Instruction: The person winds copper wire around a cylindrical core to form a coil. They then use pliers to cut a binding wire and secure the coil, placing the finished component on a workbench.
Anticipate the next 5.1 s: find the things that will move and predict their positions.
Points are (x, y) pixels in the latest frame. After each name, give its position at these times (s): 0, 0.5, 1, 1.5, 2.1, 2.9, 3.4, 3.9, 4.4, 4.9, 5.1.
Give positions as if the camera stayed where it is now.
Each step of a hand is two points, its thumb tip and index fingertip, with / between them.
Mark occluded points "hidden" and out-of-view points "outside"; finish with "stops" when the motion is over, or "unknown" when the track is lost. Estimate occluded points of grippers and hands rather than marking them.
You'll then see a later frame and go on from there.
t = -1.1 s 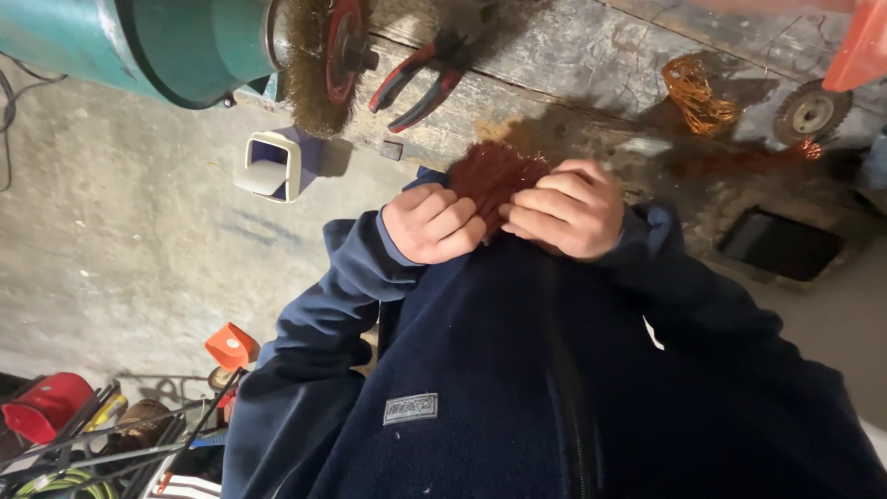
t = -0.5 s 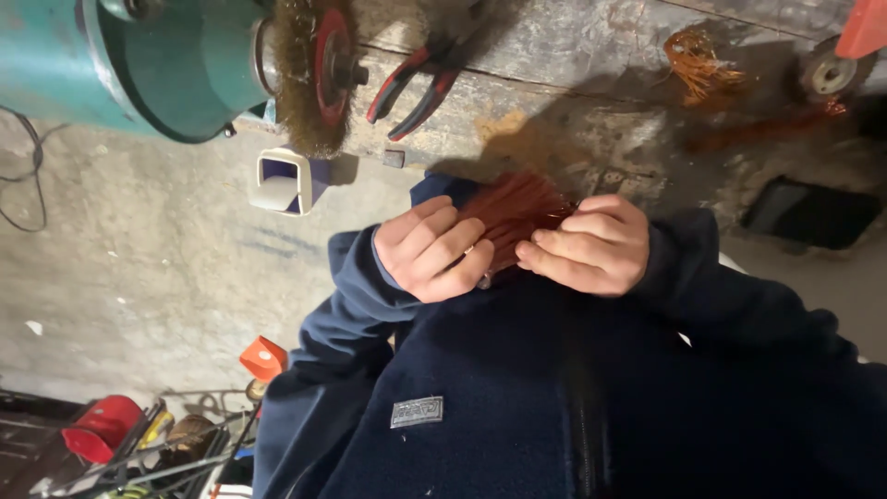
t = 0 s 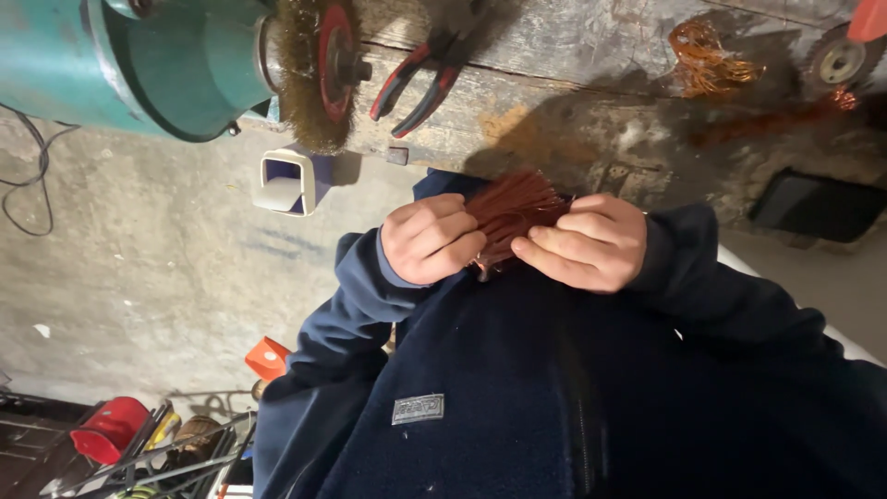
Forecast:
reddish copper wire bundle: (510, 216) (514, 219) (503, 205) (500, 212) (498, 211) stops
left hand: (478, 244)/(481, 232) (486, 251)/(491, 245) (479, 249)/(486, 233) (472, 250)/(483, 239) (479, 247)/(483, 239) (470, 247)/(479, 239) (472, 249)/(483, 242) (475, 249)/(482, 238) (487, 237)/(495, 229) (479, 241)/(488, 243) (483, 247)/(492, 252)
right hand: (543, 246)/(519, 248) (547, 255)/(525, 260) (536, 231)/(508, 221) (535, 243)/(519, 234) (538, 250)/(516, 240) (540, 250)/(503, 239) (531, 255)/(512, 243) (529, 245)/(509, 234) (534, 239)/(526, 230) (541, 241)/(528, 234) (544, 237)/(532, 235)

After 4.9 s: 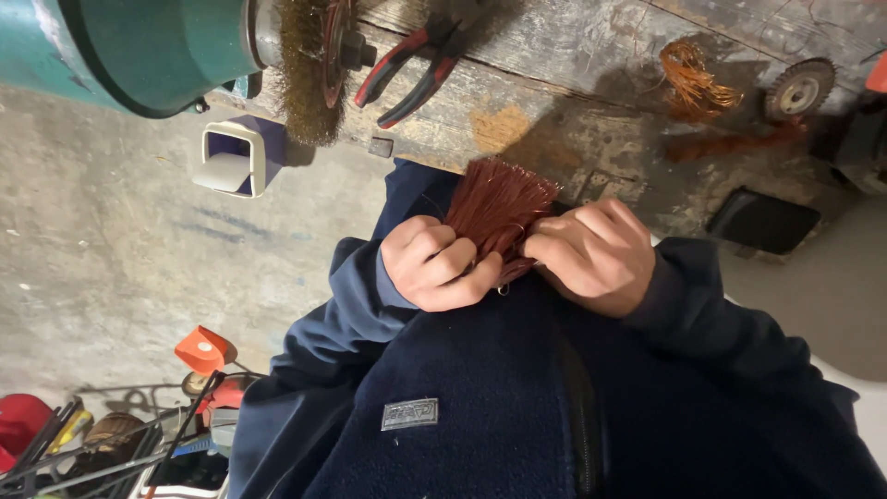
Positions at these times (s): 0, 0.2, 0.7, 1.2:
right hand: (545, 253)/(535, 245) (549, 249)/(539, 247) (529, 278)/(524, 253) (539, 263)/(534, 250)

